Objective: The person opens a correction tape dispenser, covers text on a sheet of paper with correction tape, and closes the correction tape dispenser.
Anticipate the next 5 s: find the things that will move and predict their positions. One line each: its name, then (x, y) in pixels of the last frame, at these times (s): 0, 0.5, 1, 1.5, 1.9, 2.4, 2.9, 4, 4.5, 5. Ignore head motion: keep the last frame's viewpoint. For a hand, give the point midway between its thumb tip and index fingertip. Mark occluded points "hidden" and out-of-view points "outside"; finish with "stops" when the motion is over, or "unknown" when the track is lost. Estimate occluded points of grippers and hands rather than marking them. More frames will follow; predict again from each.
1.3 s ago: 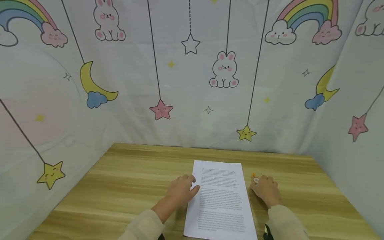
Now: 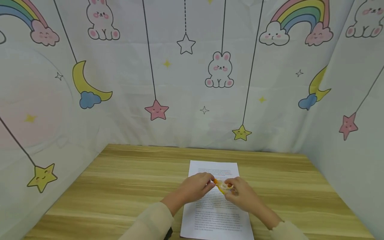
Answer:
orange and clear correction tape dispenser: (223, 187) (222, 187) (222, 186) (221, 187) (221, 189) (224, 175) (216, 169) (209, 167) stops
left hand: (210, 182) (208, 182) (209, 187) (211, 188) (209, 189) (211, 201) (210, 204) stops
right hand: (221, 187) (220, 188) (218, 187) (216, 185) (217, 186) (223, 172) (214, 165) (207, 164) stops

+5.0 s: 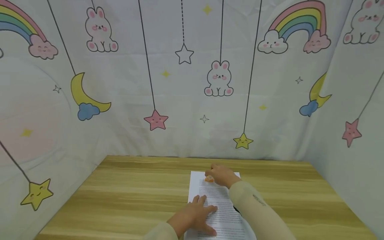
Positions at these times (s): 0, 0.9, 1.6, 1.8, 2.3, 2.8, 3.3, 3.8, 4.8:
orange and clear correction tape dispenser: (210, 179) (212, 178) (216, 178) (217, 179) (219, 179) (222, 179) (223, 179) (226, 180) (232, 172)
right hand: (206, 175) (208, 175) (212, 175) (213, 175) (216, 175) (218, 176) (220, 176) (223, 176) (230, 170)

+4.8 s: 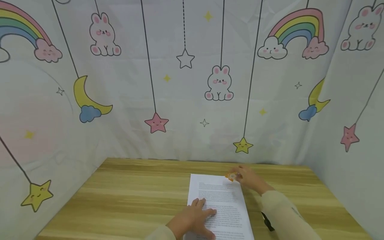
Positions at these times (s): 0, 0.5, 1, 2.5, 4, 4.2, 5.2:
orange and clear correction tape dispenser: (232, 176) (232, 180) (227, 183) (224, 183) (223, 184) (223, 184) (226, 184)
right hand: (229, 173) (230, 175) (224, 179) (220, 179) (219, 181) stops

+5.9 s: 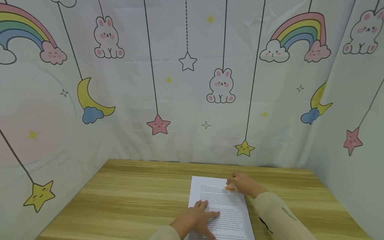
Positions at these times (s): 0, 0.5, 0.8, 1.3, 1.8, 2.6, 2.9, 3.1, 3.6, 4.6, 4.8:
orange and clear correction tape dispenser: (231, 187) (235, 188) (236, 187) (238, 187) (238, 184) (241, 182) (234, 182) (231, 182) (222, 183) (207, 186) (206, 186)
right hand: (227, 184) (230, 184) (231, 184) (234, 184) (234, 180) (237, 178) (231, 178) (228, 178) (219, 180) (204, 182) (203, 182)

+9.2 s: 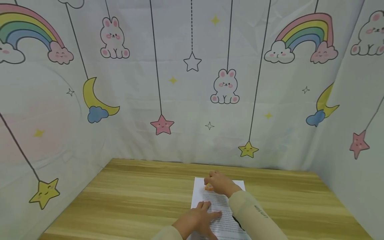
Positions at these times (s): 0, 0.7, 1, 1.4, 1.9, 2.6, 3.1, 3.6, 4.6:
orange and clear correction tape dispenser: (209, 187) (212, 188) (214, 188) (214, 188) (216, 188) (219, 189) (220, 189) (224, 182) (232, 190)
right hand: (205, 185) (208, 185) (210, 185) (211, 185) (213, 185) (215, 186) (217, 186) (222, 179) (228, 185)

